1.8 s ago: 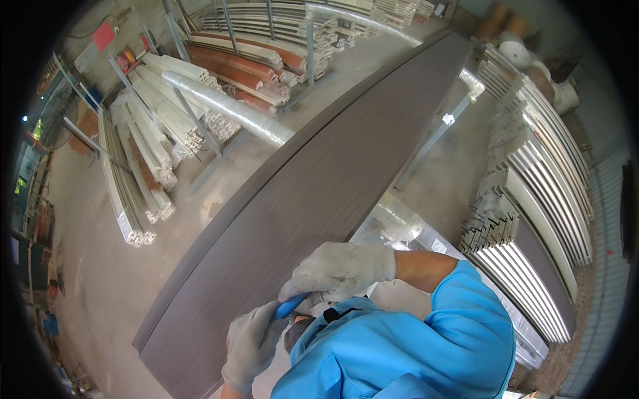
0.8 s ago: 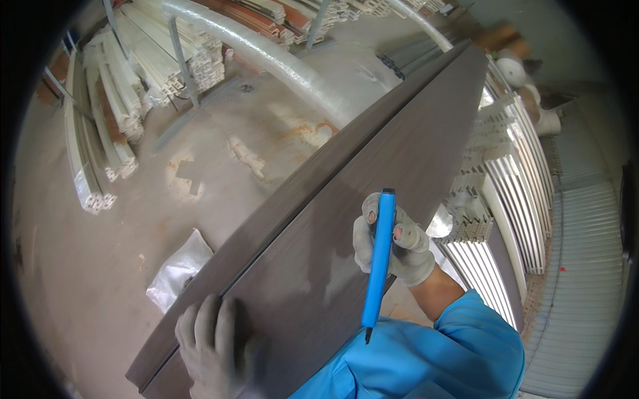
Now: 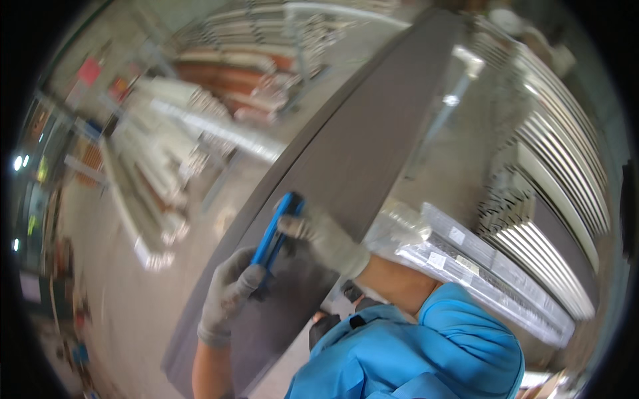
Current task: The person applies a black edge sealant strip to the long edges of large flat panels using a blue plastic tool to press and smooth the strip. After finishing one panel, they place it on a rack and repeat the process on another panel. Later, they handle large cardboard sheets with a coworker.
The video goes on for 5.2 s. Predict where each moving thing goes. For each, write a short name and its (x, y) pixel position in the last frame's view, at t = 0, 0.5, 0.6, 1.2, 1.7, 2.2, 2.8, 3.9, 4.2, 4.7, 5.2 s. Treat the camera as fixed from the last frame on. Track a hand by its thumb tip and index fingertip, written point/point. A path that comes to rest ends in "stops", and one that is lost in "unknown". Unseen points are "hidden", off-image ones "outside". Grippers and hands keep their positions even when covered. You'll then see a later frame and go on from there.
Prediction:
blue utility knife: (273, 237) (270, 332) (271, 358) outside (219, 379) (296, 350) (337, 344) (481, 305) (513, 237) (499, 140) (548, 72)
black rubber sealant strip: hidden hidden hidden (210, 374) (200, 388) outside outside (452, 263) (470, 215) (437, 192) (473, 161)
left hand: (258, 261)/(267, 255) (249, 355)/(241, 341) (249, 373)/(239, 363) (195, 370)/(184, 355) (195, 390)/(208, 390) outside outside (448, 282)/(444, 244) (495, 230)/(486, 202) (464, 202)/(459, 199) (424, 213)/(419, 205)
right hand: (281, 219)/(277, 213) (305, 327)/(276, 311) (299, 356)/(266, 343) outside (224, 390)/(229, 378) (292, 355)/(297, 345) (336, 354)/(339, 351) (471, 308)/(477, 297) (497, 243)/(500, 222) (486, 143)/(483, 128) (545, 55)/(543, 60)

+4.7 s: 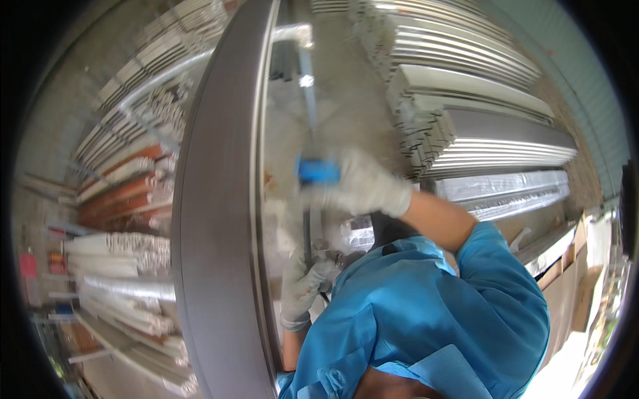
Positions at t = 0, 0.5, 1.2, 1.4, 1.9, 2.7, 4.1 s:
blue utility knife: (318, 172) outside outside (309, 12) (316, 19) (404, 40) hidden
black rubber sealant strip: (308, 244) (332, 160) (282, 139) (292, 179) (289, 146) (297, 290) (297, 290)
left hand: (329, 257)/(329, 245) (304, 281)/(294, 278) (294, 81)/(290, 83) (300, 91)/(298, 95) (303, 71)/(301, 75) (243, 130)/(234, 148) (252, 175)/(253, 173)
right hand: (297, 202)/(291, 172) outside (308, 29)/(303, 27) (300, 38)/(292, 31) (302, 39)/(295, 38) (414, 87)/(417, 85) (310, 17)/(307, 17)

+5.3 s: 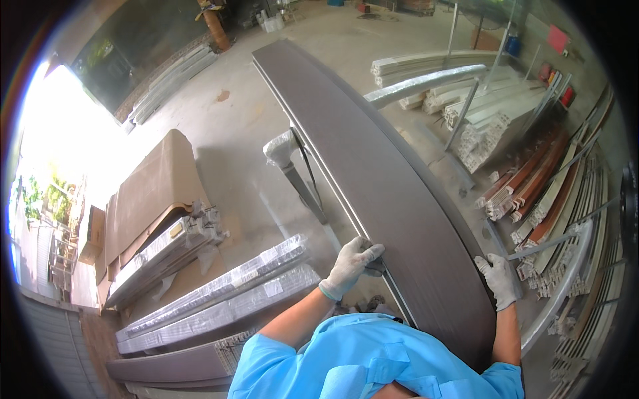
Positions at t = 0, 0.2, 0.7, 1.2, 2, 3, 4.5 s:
long gray-brown wood-grain panel: (409, 234) (412, 231) (407, 224) (406, 229) (357, 236) (286, 393) (170, 385)
left hand: (382, 244)/(378, 249) (379, 245)/(379, 248) (374, 242)/(379, 249) (376, 241)/(378, 234) (352, 248)/(387, 237) (272, 366)/(294, 350) (164, 393)/(170, 385)
right hand: (477, 260)/(486, 266) (481, 259)/(493, 261) (481, 274)/(498, 258) (475, 289)/(496, 265) (440, 371)/(478, 321) outside (170, 361)/(174, 355)

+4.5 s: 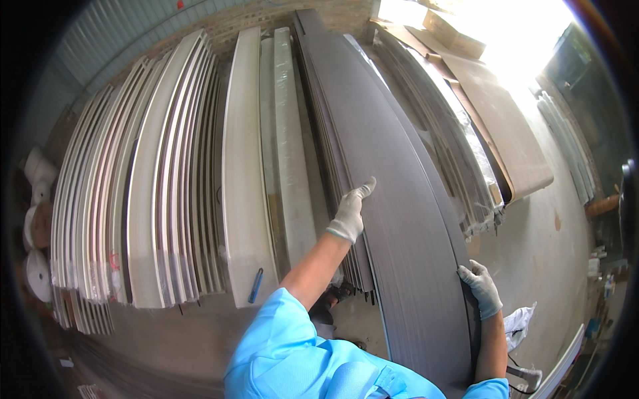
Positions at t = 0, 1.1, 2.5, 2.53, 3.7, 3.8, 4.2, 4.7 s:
long gray-brown wood-grain panel: (404, 224) (396, 201) (383, 232) (383, 233) (404, 251) (402, 246) (405, 213) (426, 190)
left hand: (373, 179)/(373, 183) (360, 189)/(346, 199) (413, 221)/(403, 213) (412, 221)/(401, 212) (409, 206)/(391, 197) (409, 209)/(391, 200) (406, 202)/(388, 193) (403, 191)/(387, 184)
right hand: (459, 267)/(458, 265) (420, 253)/(419, 255) (441, 386)/(443, 398) (438, 396)/outside outside outside (409, 386)/(399, 388) (406, 331)/(396, 338)

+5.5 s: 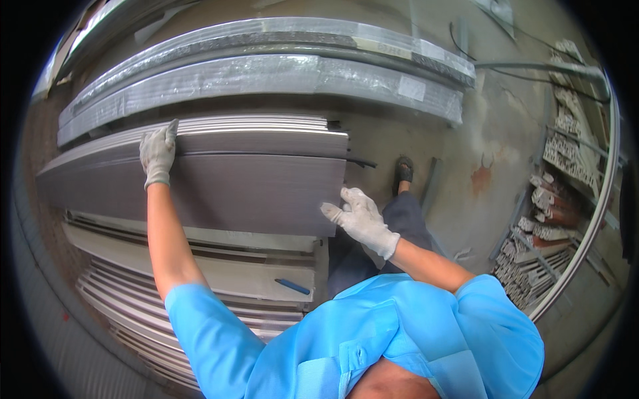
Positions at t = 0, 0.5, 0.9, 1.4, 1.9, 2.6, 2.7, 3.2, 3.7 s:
long gray-brown wood-grain panel: (195, 180) (198, 177) (200, 176) (207, 179) (169, 178) stops
black rubber sealant strip: (524, 78) (524, 78) (524, 78) (524, 78) (524, 78) (524, 78) (524, 78) (524, 78) (560, 74)
left hand: (175, 123)/(170, 130) (187, 121)/(176, 133) (209, 121)/(198, 126) (237, 122)/(225, 120) (259, 196)/(246, 182) unknown
right hand: (319, 206)/(339, 198) (307, 210)/(327, 194) (300, 206)/(322, 193) (306, 198)/(318, 183) (338, 134)/(335, 141) (461, 180)/(449, 180) (481, 192)/(471, 188) (544, 230)/(541, 221) (543, 219)/(538, 212)

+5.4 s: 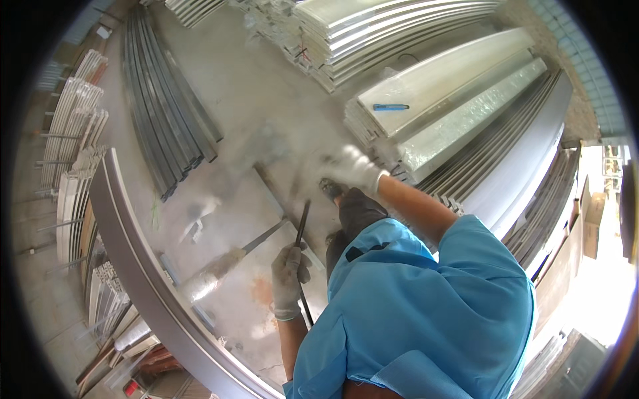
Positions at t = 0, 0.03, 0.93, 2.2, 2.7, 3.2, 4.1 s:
blue utility knife: (390, 107) (390, 107) (391, 117) (120, 166) (105, 146) (91, 64) (109, 137)
black rubber sealant strip: (299, 261) (299, 256) (287, 230) (163, 258) (140, 215) (171, 208) (140, 209)
left hand: (295, 248)/(304, 247) (297, 248)/(306, 246) (288, 241)/(289, 231) (139, 268)/(127, 265) (122, 216)/(118, 216) (84, 110)/(88, 118) (128, 208)/(128, 209)
right hand: (322, 175)/(318, 164) (333, 160)/(329, 152) (385, 117)/(387, 111) (126, 174)/(122, 172) (107, 152)/(103, 149) (86, 79)/(86, 78) (114, 147)/(113, 144)

